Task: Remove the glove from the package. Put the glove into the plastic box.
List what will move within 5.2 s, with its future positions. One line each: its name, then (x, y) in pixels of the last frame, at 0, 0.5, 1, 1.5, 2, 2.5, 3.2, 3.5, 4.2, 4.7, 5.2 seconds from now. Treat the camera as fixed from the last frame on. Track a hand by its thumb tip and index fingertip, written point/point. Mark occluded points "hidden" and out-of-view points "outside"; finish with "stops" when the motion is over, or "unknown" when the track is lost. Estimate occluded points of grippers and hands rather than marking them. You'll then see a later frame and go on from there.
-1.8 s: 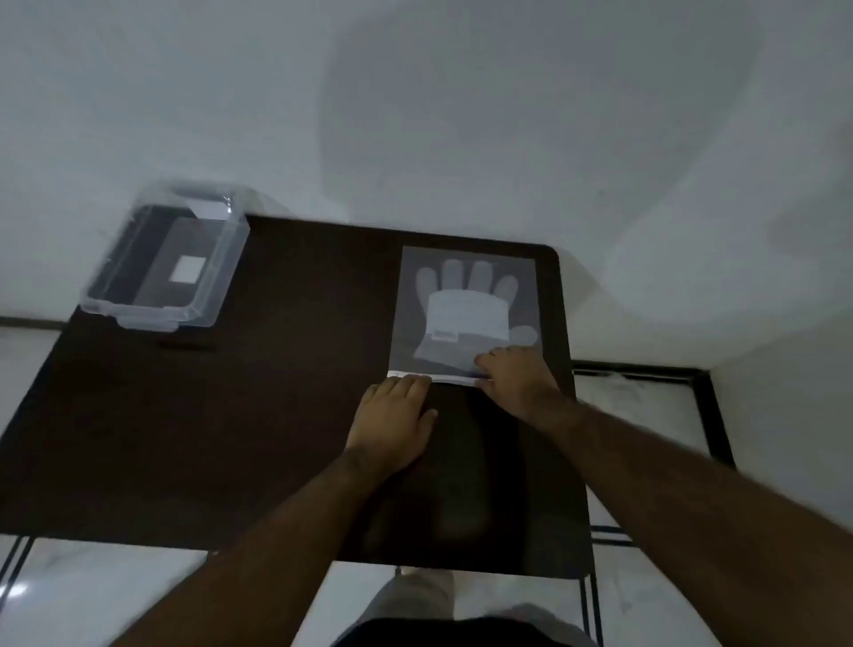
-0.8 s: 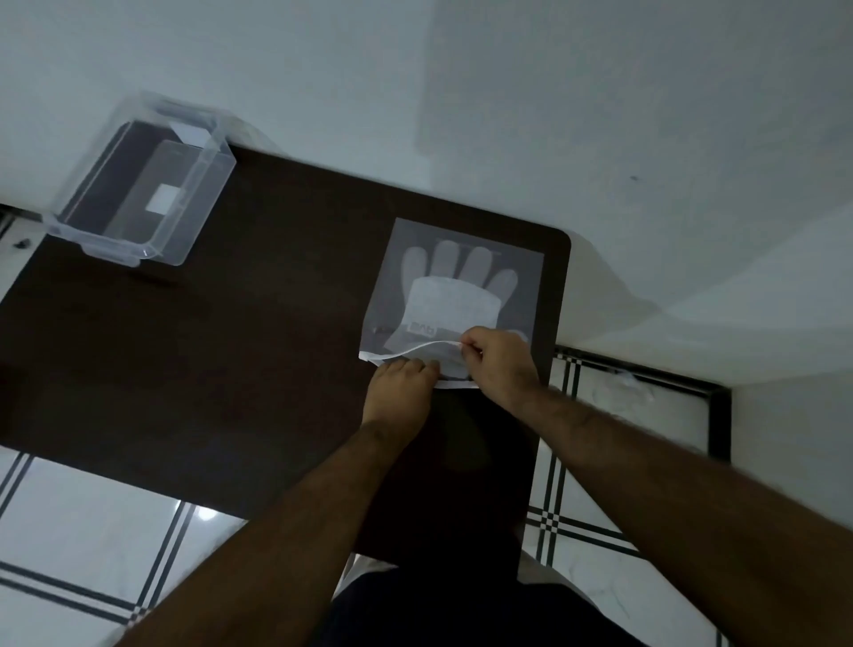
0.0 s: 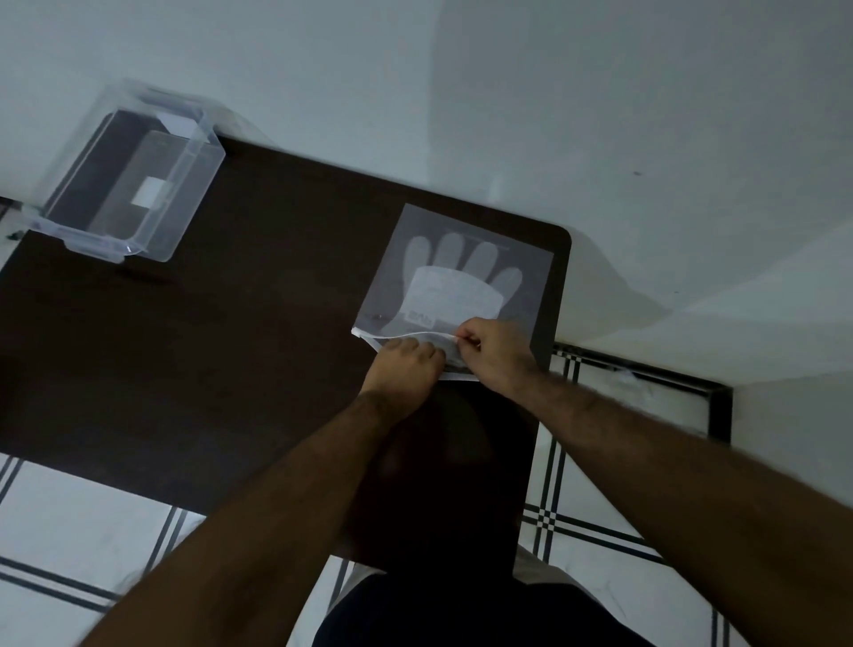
clear plastic glove: (453, 296) (442, 308) (427, 357) (407, 412) (392, 440) (384, 449) (388, 445) (394, 451) stops
left hand: (428, 372)/(427, 370) (424, 374)/(427, 368) (417, 424)/(419, 414) (391, 486)/(387, 490) (366, 522)/(361, 528) (343, 566)/(355, 509) (268, 513)/(272, 491) (255, 508)/(260, 493) (297, 490)/(307, 486) (333, 503)/(340, 487) (326, 502)/(332, 491)
right hand: (459, 340)/(455, 342) (445, 325)/(445, 294) (447, 312)/(448, 278) (427, 351)/(434, 335) (403, 408)/(409, 378) (401, 485)/(405, 457) (329, 517)/(343, 489) (289, 499)/(302, 487) (334, 492)/(338, 478) (342, 498)/(347, 483) (357, 500)/(361, 485)

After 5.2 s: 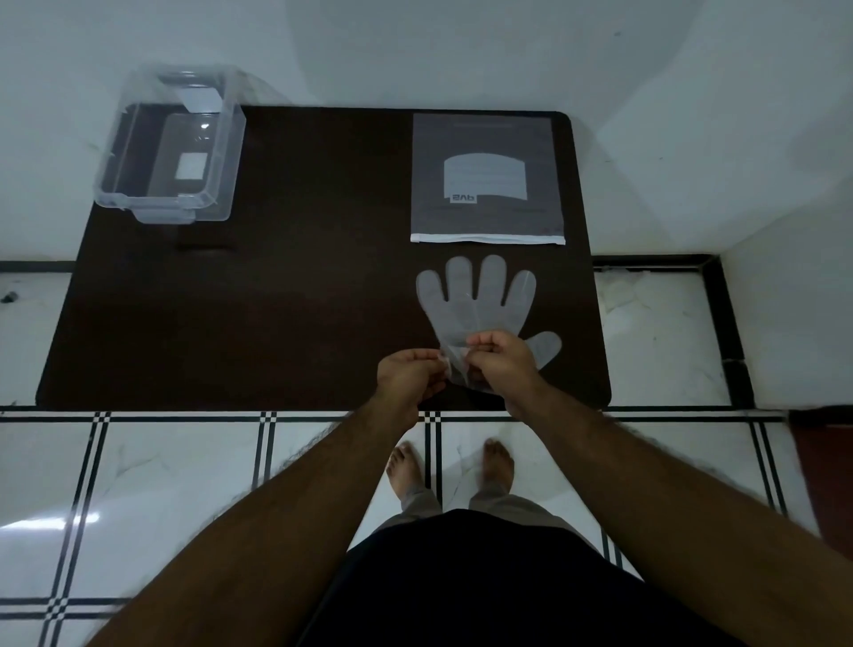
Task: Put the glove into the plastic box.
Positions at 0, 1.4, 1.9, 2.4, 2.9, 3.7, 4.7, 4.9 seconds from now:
clear plastic glove: (481, 319) (491, 328) (501, 298) (536, 250) (498, 93) outside outside outside
clear plastic glove: hidden (449, 328) (471, 338) stops
left hand: (443, 365)/(444, 358) (471, 379)/(479, 358) (475, 371)/(476, 362) (493, 253)/(478, 185) (496, 49)/(502, 15) outside outside outside
right hand: (470, 356)/(469, 343) (509, 338)/(517, 320) (532, 287)/(540, 267) (529, 200)/(537, 165) outside outside outside outside

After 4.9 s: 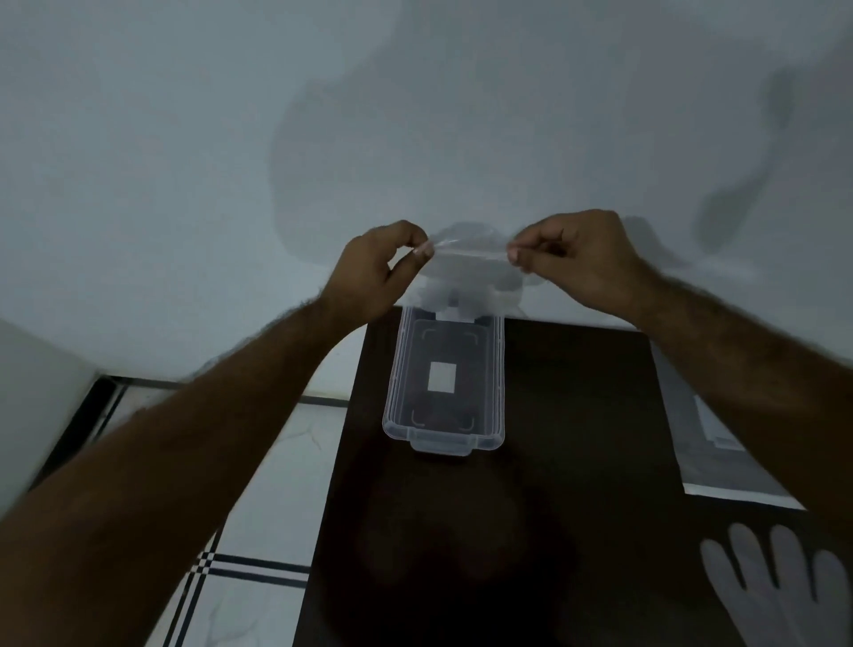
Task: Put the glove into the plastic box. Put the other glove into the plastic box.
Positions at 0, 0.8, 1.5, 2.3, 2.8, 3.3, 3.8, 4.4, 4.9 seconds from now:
clear plastic glove: (467, 271) (453, 346) (448, 371) (446, 375) (449, 378) (449, 386) stops
clear plastic glove: (782, 596) (782, 596) (782, 596) (782, 596) (782, 596) (782, 596) (782, 596) (774, 626) (700, 547)
left hand: (425, 246)/(424, 249) (416, 374)/(417, 363) (434, 401)/(411, 404) (423, 413)/(410, 408) (408, 408)/(430, 408) (633, 593)/(635, 574) outside outside (718, 567)/(711, 548)
right hand: (515, 256)/(512, 245) (470, 397)/(471, 394) (459, 394)/(464, 392) (470, 422)/(460, 410) (489, 428)/(468, 413) (725, 601)/(685, 568) outside outside (831, 536)/(822, 545)

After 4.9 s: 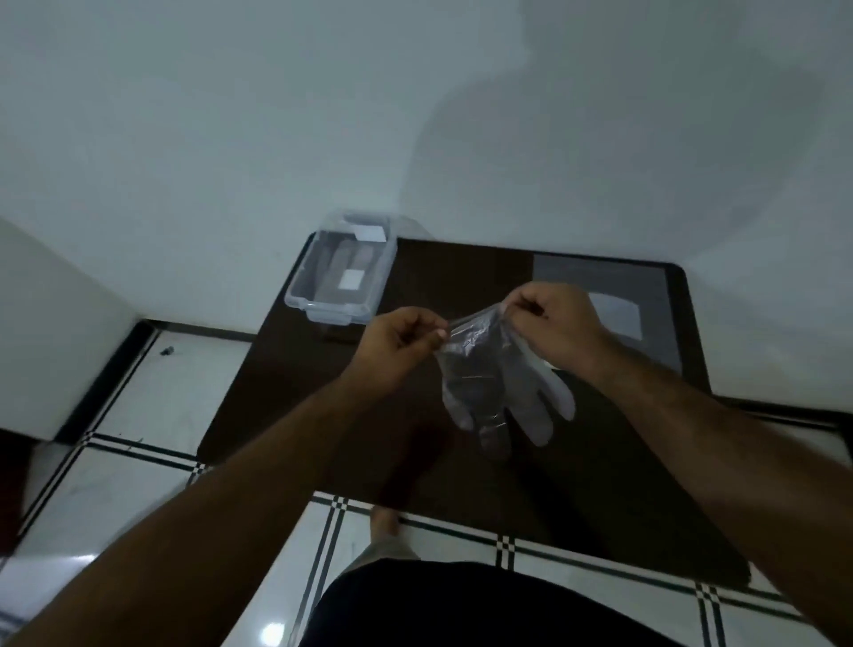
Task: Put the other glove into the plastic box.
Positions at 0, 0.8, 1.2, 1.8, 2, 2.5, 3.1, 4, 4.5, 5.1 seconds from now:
clear plastic glove: (496, 378) (331, 242) (332, 179) (347, 199) (346, 231) (350, 269) (343, 270) (342, 268) (342, 268) (336, 264)
left hand: (436, 338)/(439, 329) (270, 185)/(281, 178) (283, 133)/(284, 134) (299, 222)/(306, 224) (310, 246)/(314, 248) (315, 289)/(319, 289) (321, 289)/(315, 299) (334, 269)/(326, 263) (332, 256)/(328, 248) (321, 287)/(314, 298)
right hand: (508, 311)/(500, 316) (341, 160)/(335, 163) (339, 123)/(338, 125) (348, 226)/(350, 228) (356, 255)/(357, 259) (358, 296)/(368, 292) (354, 297)/(358, 297) (357, 300)/(351, 293) (357, 302)/(349, 295) (360, 284)/(349, 274)

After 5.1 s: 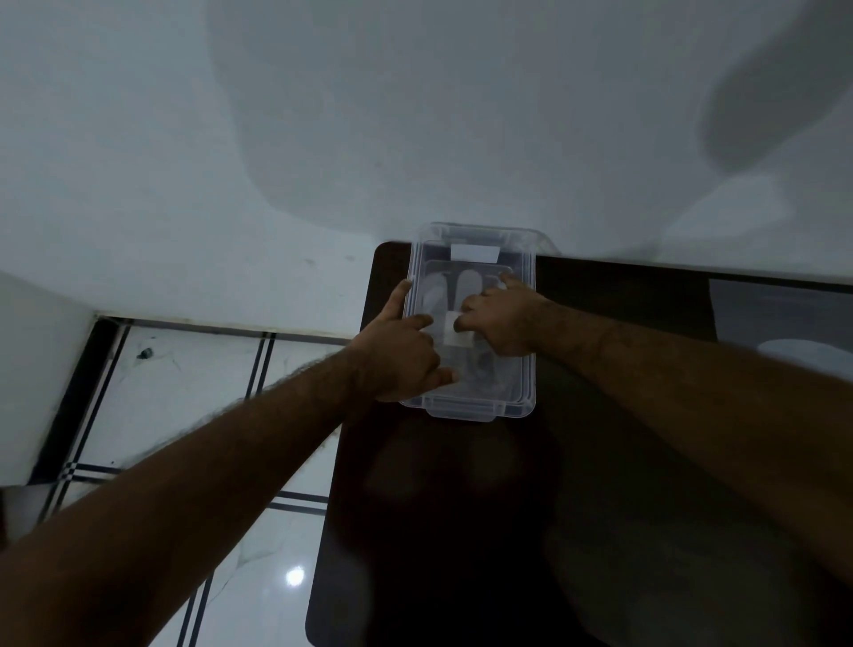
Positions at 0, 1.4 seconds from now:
left hand: (452, 374)/(423, 372) (467, 408)/(432, 375)
right hand: (488, 348)/(460, 324) (509, 392)/(481, 371)

